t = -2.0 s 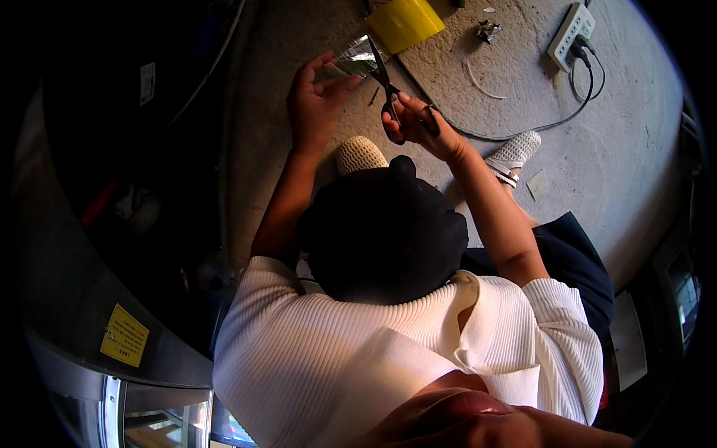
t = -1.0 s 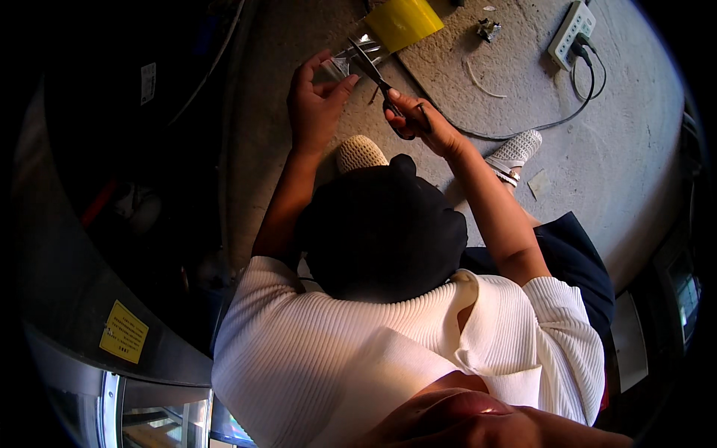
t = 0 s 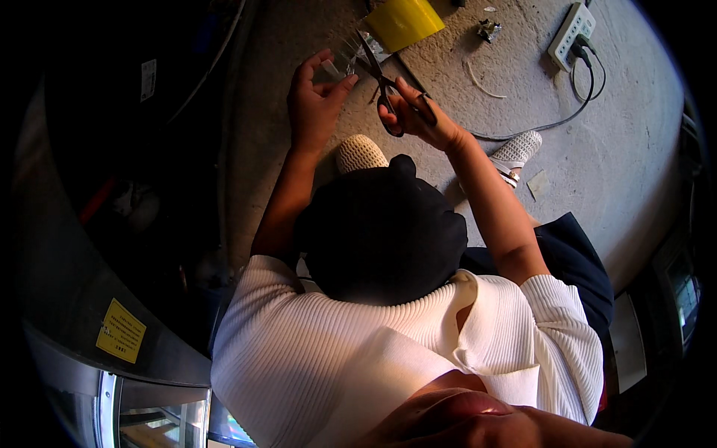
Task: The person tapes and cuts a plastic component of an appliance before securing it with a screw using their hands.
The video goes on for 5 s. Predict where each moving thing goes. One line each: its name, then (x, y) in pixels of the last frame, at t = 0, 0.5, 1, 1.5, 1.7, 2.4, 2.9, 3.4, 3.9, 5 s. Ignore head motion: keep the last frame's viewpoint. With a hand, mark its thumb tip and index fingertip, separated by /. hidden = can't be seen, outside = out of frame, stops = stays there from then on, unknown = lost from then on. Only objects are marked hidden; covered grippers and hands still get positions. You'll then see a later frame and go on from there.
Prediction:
metal scissors: (384, 84) (378, 75) (376, 74) (373, 67) (370, 65) (369, 65) (379, 90) (382, 99) stops
strip of clear tape: (341, 63) (341, 64) (339, 64) (339, 65) (337, 68) (337, 68) (318, 76) (327, 62) (310, 20) outside
left hand: (355, 79)/(328, 55) (356, 79)/(329, 55) (356, 79)/(328, 56) (357, 79)/(330, 55) (357, 81)/(331, 58) (357, 82)/(330, 60) (343, 86)/(314, 65) (310, 69)/(304, 41) (281, 42)/(291, 12) outside
right hand: (399, 79)/(388, 116) (389, 72)/(383, 106) (384, 71)/(381, 108) (381, 61)/(377, 96) (377, 63)/(372, 96) (373, 62)/(375, 94) (367, 93)/(383, 100) (370, 83)/(379, 54) (331, 23)/(327, 13) outside

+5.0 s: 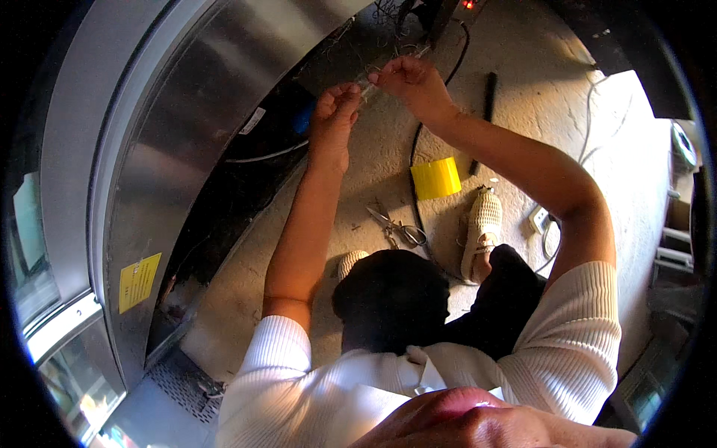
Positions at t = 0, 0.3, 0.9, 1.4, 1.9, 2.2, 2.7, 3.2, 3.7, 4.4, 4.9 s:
strip of clear tape: (365, 90) (367, 58) (363, 32) (355, 26) (339, 19) (333, 21) (334, 15) (332, 16) (331, 17) (333, 17) (343, 10)
left hand: (360, 87)/(354, 85) (364, 53)/(354, 52) (365, 31)/(345, 20) (349, 20)/(321, 24) outside outside outside outside outside (322, 5)/outside (341, 10)/outside
right hand: (375, 77)/(383, 79) (380, 71)/(387, 60) (374, 38)/(371, 40) (368, 25)/(370, 29) (359, 4)/(352, 1) (351, 4)/outside outside outside outside/(341, 0) outside/(355, 1) (354, 3)/outside

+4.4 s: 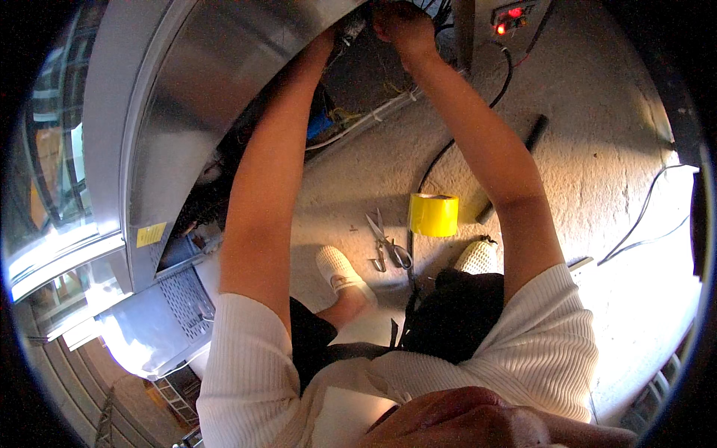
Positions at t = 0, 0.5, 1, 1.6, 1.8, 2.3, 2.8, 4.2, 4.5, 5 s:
left hand: (341, 16)/(333, 5) (357, 23)/(352, 8) (360, 28)/(346, 16) (354, 31)/(345, 14) (352, 31)/(342, 16) (355, 34)/(339, 20) (364, 35)/(342, 17) (363, 41)/(342, 26) (363, 44)/(337, 24) (359, 42)/(331, 24)
right hand: (377, 3)/(376, 12) (372, 16)/(372, 8) (357, 36)/(374, 33) (352, 40)/(353, 33) (351, 55)/(353, 38) (338, 59)/(335, 40) (346, 70)/(347, 53) (350, 8)/(345, 13) (346, 7)/(343, 13) (351, 11)/(348, 20)

